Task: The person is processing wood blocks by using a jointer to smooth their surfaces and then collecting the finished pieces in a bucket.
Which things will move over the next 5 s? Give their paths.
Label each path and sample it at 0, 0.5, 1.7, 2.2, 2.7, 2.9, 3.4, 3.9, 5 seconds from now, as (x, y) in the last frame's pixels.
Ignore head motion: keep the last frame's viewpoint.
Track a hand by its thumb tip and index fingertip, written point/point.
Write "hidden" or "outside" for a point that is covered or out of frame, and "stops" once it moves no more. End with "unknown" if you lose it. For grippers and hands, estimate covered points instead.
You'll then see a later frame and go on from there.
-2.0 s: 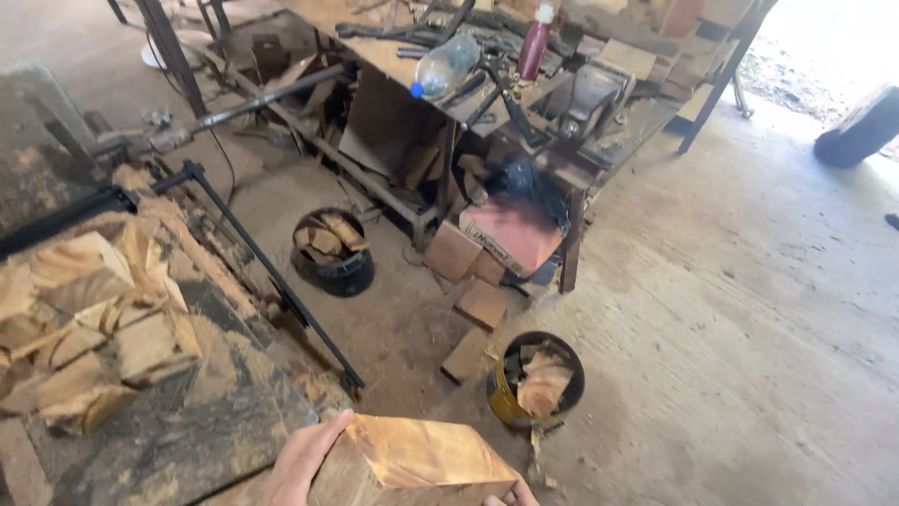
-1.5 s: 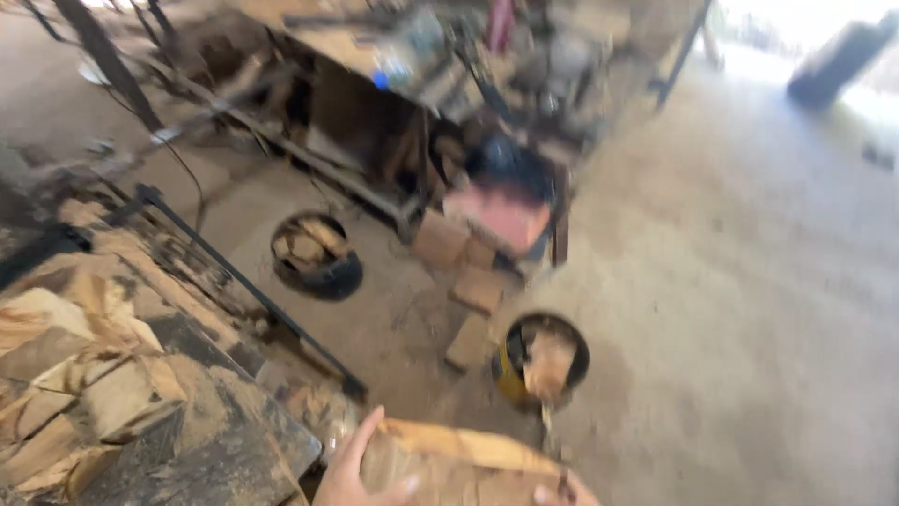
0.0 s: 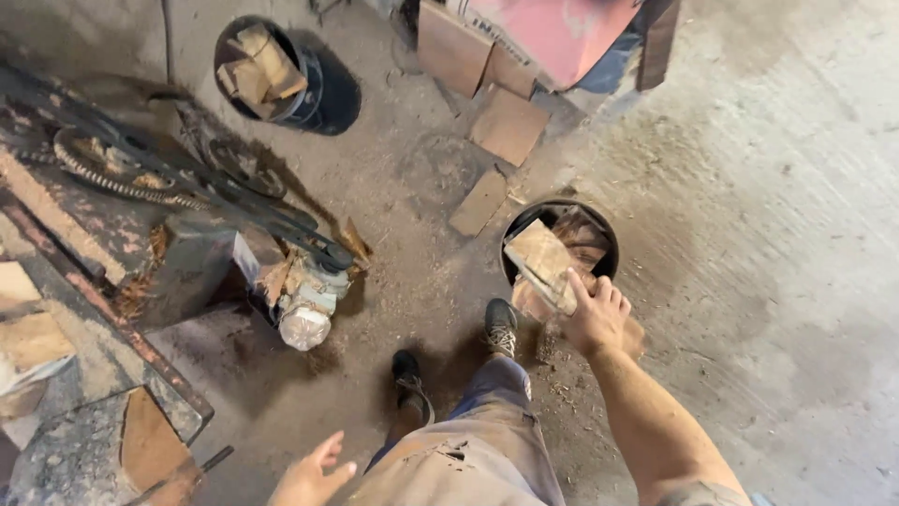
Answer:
left hand: (355, 458)/(341, 434) (354, 485)/(345, 460) unknown
right hand: (557, 319)/(570, 273) (565, 306)/(576, 280) outside outside outside outside outside outside outside

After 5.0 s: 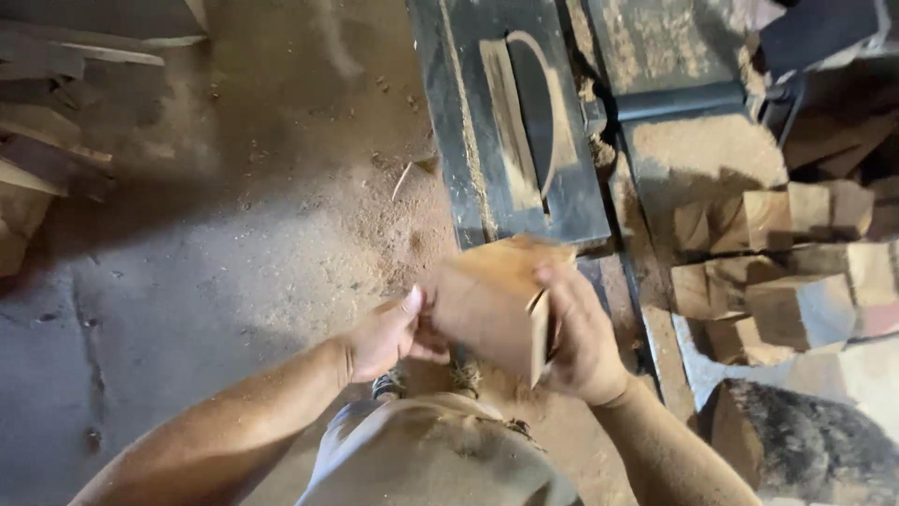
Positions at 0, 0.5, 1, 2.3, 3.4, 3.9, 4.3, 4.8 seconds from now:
long wood block with dark grain patch: (494, 302) (540, 294) (521, 326) (487, 285) (576, 295) (572, 278) (570, 270) (581, 267)
left hand: (425, 282)/(456, 303) (456, 373)/(447, 274) (456, 374)/(453, 285) (511, 332)/(498, 360) (648, 356)/(602, 327) (659, 329)/(614, 316) (662, 325)/(620, 307) (677, 360)/(654, 306)
right hand: (520, 335)/(540, 279) (537, 344)/(544, 317) (692, 387)/(625, 301) (521, 380)/(492, 371) (657, 383)/(658, 302) (677, 359)/(672, 284) (680, 350)/(678, 277) (695, 346)/(682, 282)

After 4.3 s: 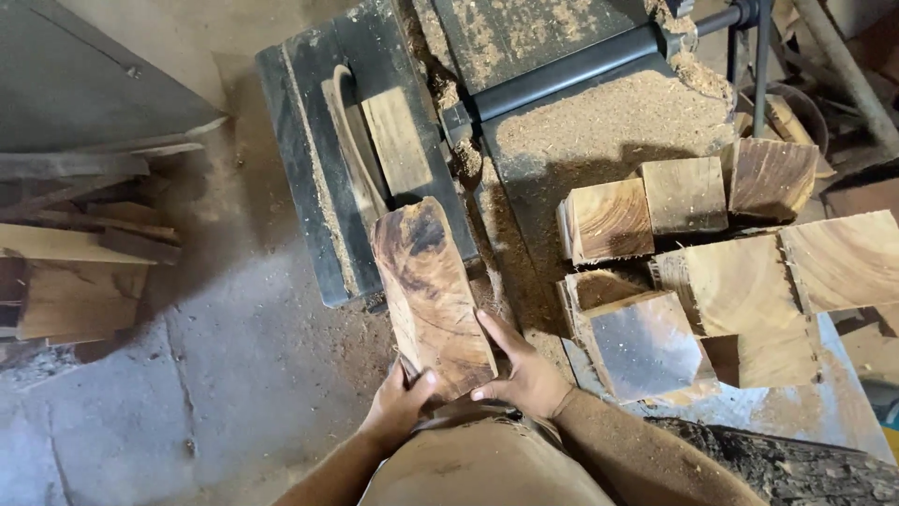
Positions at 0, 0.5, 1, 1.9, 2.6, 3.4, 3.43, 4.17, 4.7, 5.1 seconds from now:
long wood block with dark grain patch: (430, 299) (436, 296) (432, 289) (426, 269) (421, 262) (421, 253) (421, 252) (421, 239) (420, 230) (417, 226)
left hand: (434, 373)/(419, 349) (458, 412)/(427, 350) (434, 381)/(427, 342) (416, 353)/(419, 323) (411, 346)/(414, 312) (422, 340)/(416, 301) (422, 339)/(416, 300) (413, 323)/(415, 289) (407, 309)/(413, 280) (407, 303)/(409, 272)
right hand: (473, 398)/(479, 309) (476, 396)/(482, 315) (498, 382)/(483, 319) (493, 343)/(474, 308) (487, 336)/(469, 300) (482, 318)/(467, 288) (481, 317)/(467, 287) (484, 310)/(466, 277) (480, 304)/(463, 269) (477, 299)/(460, 268)

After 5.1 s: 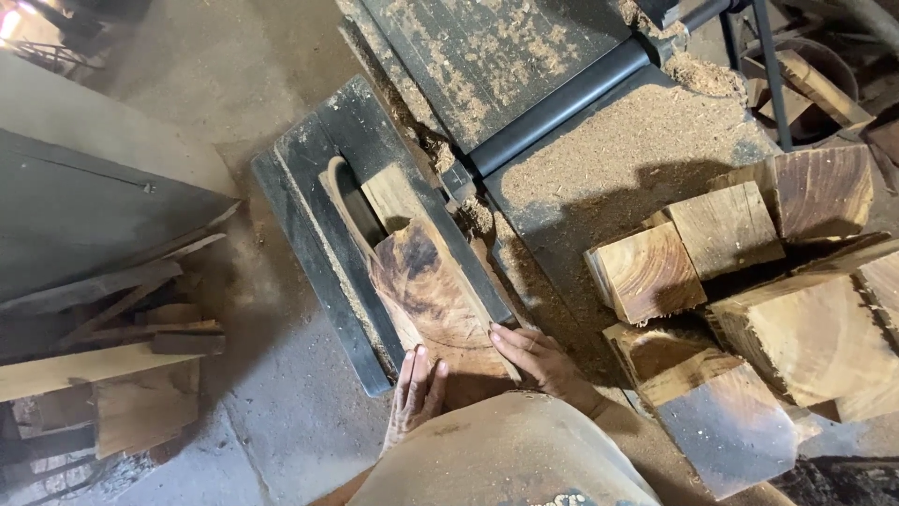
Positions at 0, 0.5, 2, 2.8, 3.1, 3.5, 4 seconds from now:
long wood block with dark grain patch: (440, 308) (437, 300) (410, 347) (414, 334) (413, 332) (411, 328) (407, 320)
left hand: (449, 397)/(443, 367) (448, 394)/(439, 359) (455, 448)/(409, 407) (456, 430)/(419, 398) (454, 425)/(419, 394) (453, 417)/(416, 388) (448, 408)/(414, 379)
right hand: (518, 362)/(493, 338) (510, 351)/(492, 329) (442, 365)/(438, 340) (458, 335)/(451, 311) (456, 331)/(449, 311) (454, 328)/(446, 309) (452, 319)/(443, 301)

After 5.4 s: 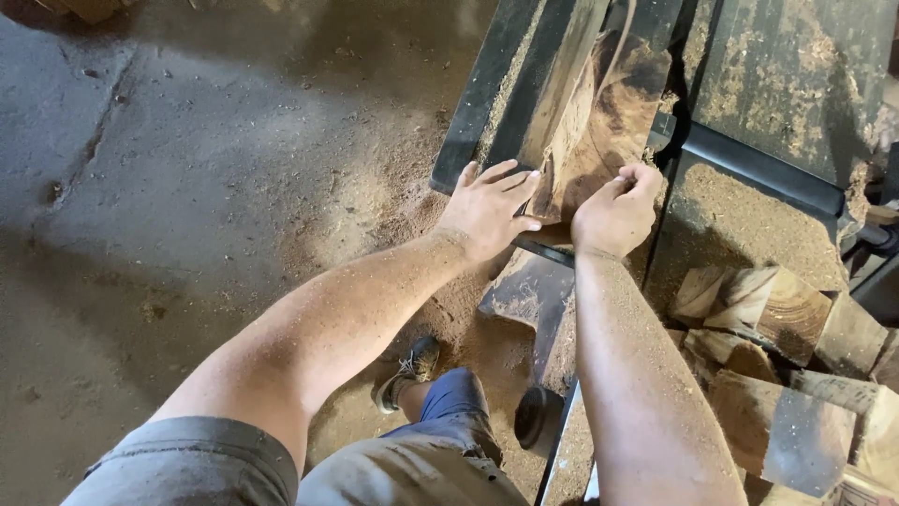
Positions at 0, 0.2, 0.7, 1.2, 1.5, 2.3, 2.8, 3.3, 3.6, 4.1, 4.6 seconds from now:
long wood block with dark grain patch: (601, 131) (601, 127) (605, 124) (608, 117) (611, 113) (610, 103) (609, 97) (607, 95) (608, 88) (609, 86) (613, 78)
left hand: (539, 227)/(538, 181) (539, 225)/(538, 179) (541, 217)/(541, 173) (546, 211)/(543, 164) (546, 206)/(545, 160) (549, 197)/(549, 150) (552, 193)/(548, 147) (552, 187)/(551, 141) (552, 183)/(552, 138) (553, 180)/(553, 133) (555, 175)/(557, 125)
right hand: (624, 176)/(625, 168) (625, 175)/(626, 168) (627, 171)/(628, 164) (628, 167)/(630, 159) (631, 162)/(632, 155) (634, 152)/(634, 147) (633, 145)/(634, 139) (637, 140)/(636, 133) (640, 137)/(638, 131) stops

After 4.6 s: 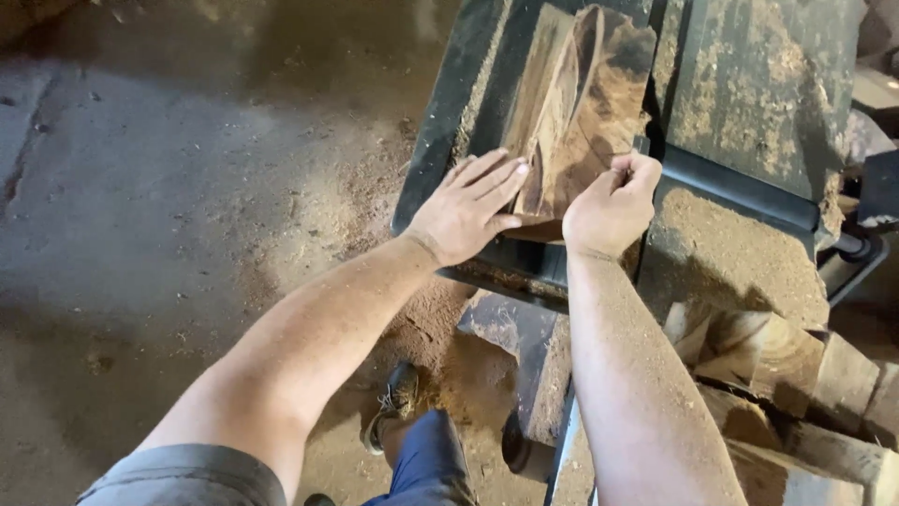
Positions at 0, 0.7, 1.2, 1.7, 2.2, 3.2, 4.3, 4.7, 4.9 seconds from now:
long wood block with dark grain patch: (587, 119) (591, 118) (590, 112) (585, 108) (584, 104) (589, 100) (586, 94) stops
left hand: (529, 227)/(528, 172) (527, 219)/(533, 161) (527, 216)/(533, 157) (525, 211)/(533, 153) (526, 208)/(533, 149) (526, 204)/(533, 144) (529, 196)/(534, 140) stops
right hand: (623, 177)/(620, 170) (625, 168)/(624, 163) (625, 165)/(623, 158) (625, 163)/(621, 155) (623, 160)/(621, 151) (626, 153)/(623, 145) stops

